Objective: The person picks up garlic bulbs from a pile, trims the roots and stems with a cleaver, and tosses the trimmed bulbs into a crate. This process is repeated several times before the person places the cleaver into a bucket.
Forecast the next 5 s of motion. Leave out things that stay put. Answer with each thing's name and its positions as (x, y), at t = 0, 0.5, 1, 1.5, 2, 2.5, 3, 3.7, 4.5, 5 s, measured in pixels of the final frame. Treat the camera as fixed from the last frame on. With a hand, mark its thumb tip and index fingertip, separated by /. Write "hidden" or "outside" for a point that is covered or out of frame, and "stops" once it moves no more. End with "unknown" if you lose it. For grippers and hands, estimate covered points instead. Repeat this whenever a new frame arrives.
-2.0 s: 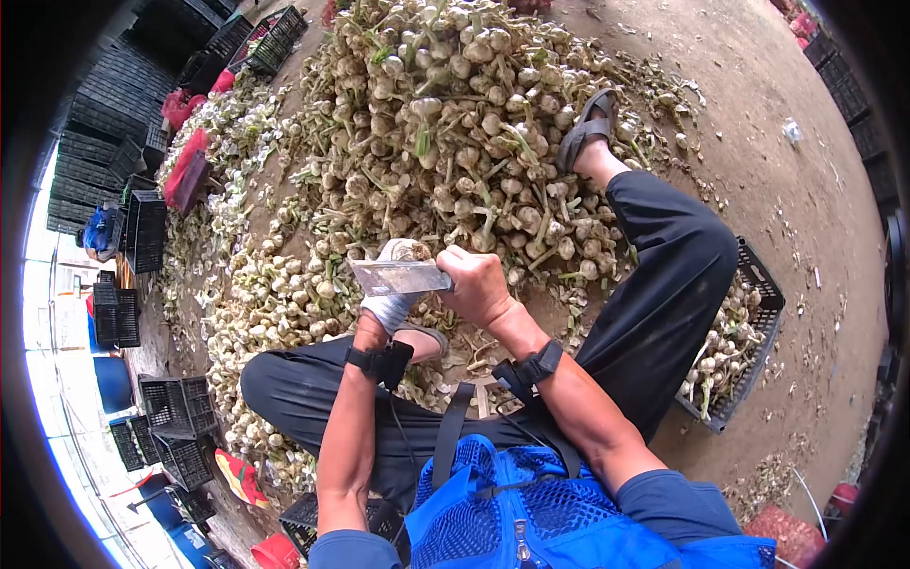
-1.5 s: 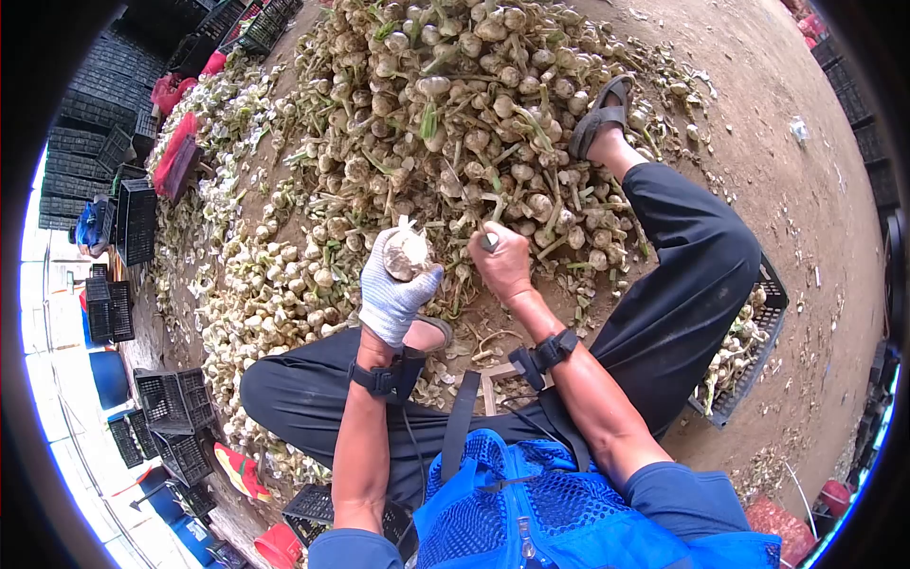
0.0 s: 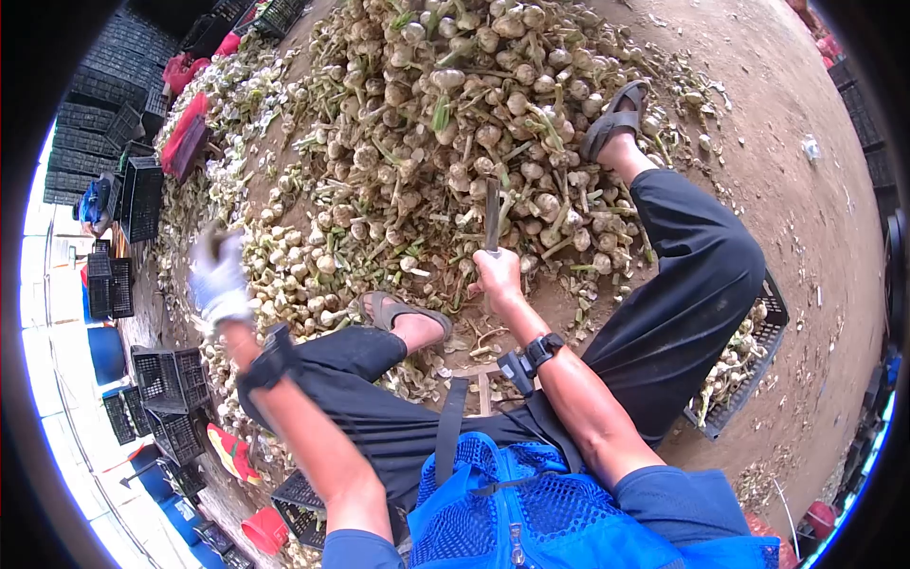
steel cleaver: (492, 220) (500, 215) (493, 209) (466, 191) (419, 266) (419, 276) (468, 216) (454, 207) (494, 221) (493, 215)
garlic bulb: hidden hidden (408, 204) (424, 185) (416, 236) (418, 251) (416, 238) (405, 247) hidden hidden
left hand: (237, 233)/(218, 222) (420, 218)/(396, 210) (421, 206)/(405, 210) (426, 202)/(429, 169) (418, 262)/(415, 234) (429, 272)/(427, 252) (439, 263)/(430, 224) (426, 247)/(420, 229) (355, 179)/(348, 145) (404, 189)/(402, 165)
right hand: (477, 255)/(480, 265) (481, 242)/(486, 254) (475, 237)/(480, 251) (475, 219)/(483, 220) (455, 275)/(465, 258) (447, 270)/(456, 263) (449, 245)/(445, 266) (450, 239)/(462, 246) (481, 254)/(484, 264) (482, 244)/(483, 257)

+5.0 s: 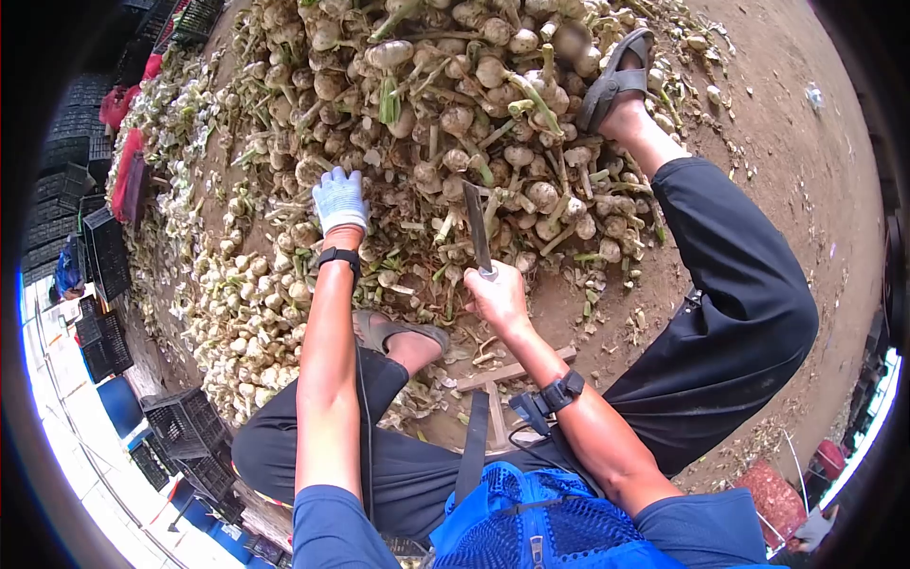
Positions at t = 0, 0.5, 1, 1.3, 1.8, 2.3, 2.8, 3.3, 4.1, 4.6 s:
steel cleaver: (478, 232) (475, 222) (393, 346) (397, 341) (500, 249) (440, 284) (396, 302) (451, 261) (453, 256) (414, 283)
garlic bulb: hidden (346, 207) (378, 304) (387, 295) (362, 345) (338, 384) (347, 361) (160, 417) hidden hidden
left hand: (363, 202)/(354, 174) (368, 207)/(356, 194) (411, 333)/(394, 318) (404, 317)/(392, 316) (397, 350)/(365, 321) (375, 388)/(334, 344) (361, 348)/(365, 339) (167, 413)/(171, 370) (385, 261)/(359, 251) (393, 278)/(380, 251)
right hand: (469, 274)/(473, 287) (463, 266)/(469, 283) (434, 357)/(448, 342) (431, 352)/(443, 338) (487, 273)/(491, 279) (418, 344)/(428, 349) (409, 349)/(428, 347) (453, 303)/(461, 310) (457, 291)/(465, 297) (437, 306)/(446, 298)

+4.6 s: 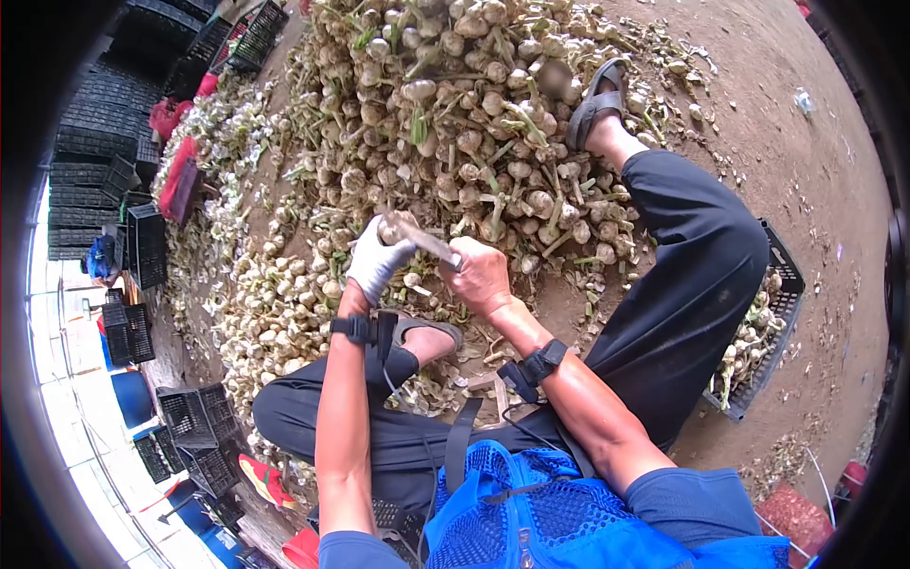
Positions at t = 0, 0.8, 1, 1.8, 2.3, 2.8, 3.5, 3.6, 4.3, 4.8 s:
steel cleaver: (428, 242) (437, 235) (478, 228) (439, 207) (445, 273) (469, 246) (455, 235) (441, 233) (412, 290) (472, 223)
garlic bulb: (397, 229) (400, 287) (394, 277) (367, 283) (264, 288) hidden hidden hidden hidden hidden
small white garlic bulb: (411, 280) (411, 280) (411, 280) (411, 280) (411, 280) (411, 280) (412, 251) (410, 241) (411, 266) (405, 272)
left hand: (413, 241)/(405, 225) (423, 302)/(414, 280) (426, 294)/(399, 255) (386, 279)/(376, 261) (254, 281)/(247, 273) (408, 278)/(385, 278) (415, 262)/(411, 247) (412, 256)/(410, 236) (433, 281)/(428, 269) (432, 279)/(411, 256)
right hand: (444, 261)/(452, 257) (471, 264)/(478, 266) (473, 253)/(480, 260) (424, 257)/(432, 265) (457, 304)/(463, 307) (467, 281)/(470, 289) (459, 266)/(468, 270) (456, 263)/(465, 265) (444, 295)/(449, 285) (466, 256)/(472, 266)

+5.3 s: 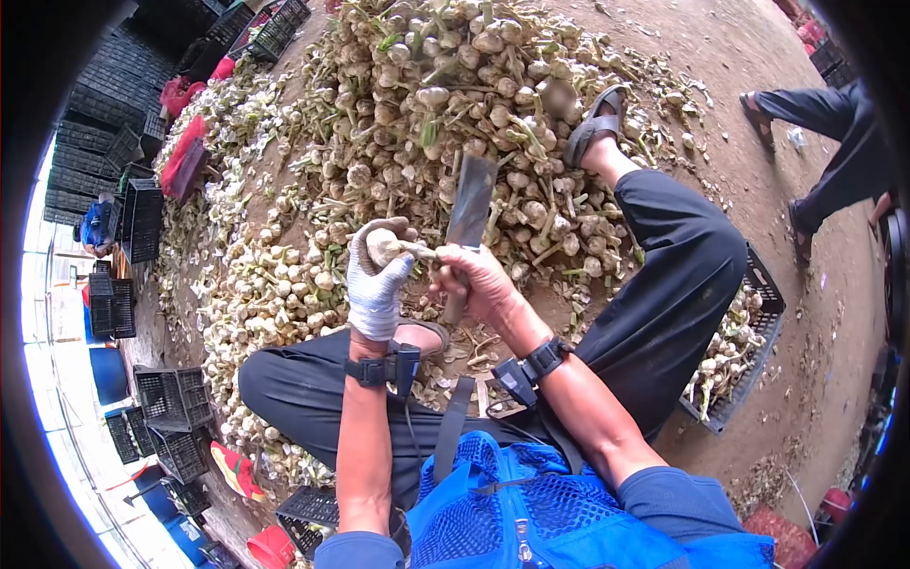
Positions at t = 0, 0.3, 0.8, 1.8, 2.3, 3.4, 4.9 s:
steel cleaver: (469, 213) (481, 193) (451, 267) (510, 199) (458, 213) hidden (514, 195)
small white garlic bulb: (382, 246) (399, 260) (381, 259) hidden hidden hidden hidden
small garlic bulb: hidden hidden hidden (458, 279) (430, 232) hidden hidden
left hand: (408, 256)/(388, 223) (420, 258)/(411, 244) (399, 252)/(398, 248) (466, 288)/(448, 283) (432, 246)/(439, 233) (778, 267)/(779, 218) (479, 242)/(477, 218)
right hand: (443, 251)/(442, 262) (452, 234)/(454, 242) (450, 283)/(456, 284) (486, 225)/(490, 235) (472, 238)/(479, 243) (507, 240)/(506, 238) (489, 214)/(484, 224)

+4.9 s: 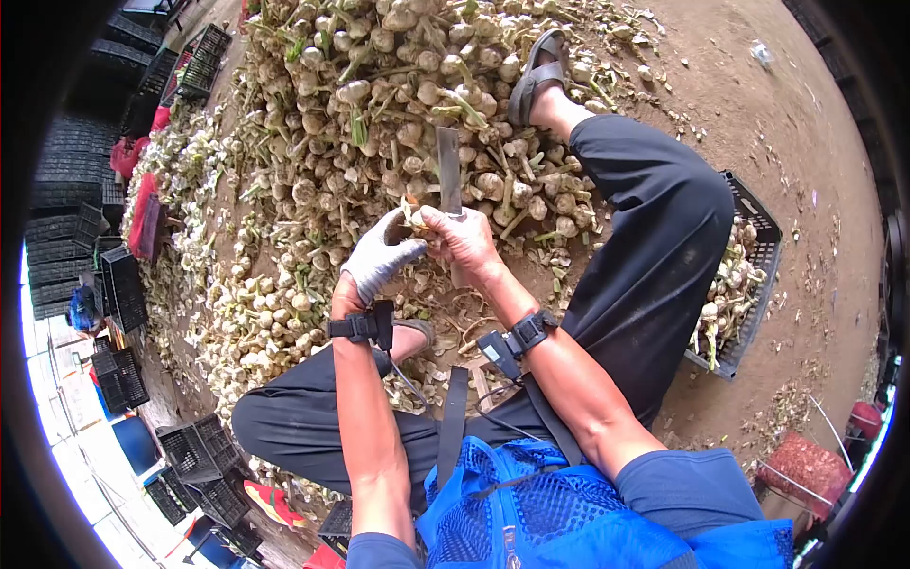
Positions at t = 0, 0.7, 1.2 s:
steel cleaver: (449, 181) (379, 261) (393, 261)
brownish garlic bulb: (415, 220) (391, 228) (400, 232)
left hand: (423, 240)/(419, 213) (391, 248)/(387, 233) (405, 258)/(396, 246)
right hand: (426, 209)/(426, 219) (409, 271)/(419, 254) (409, 255)/(423, 251)

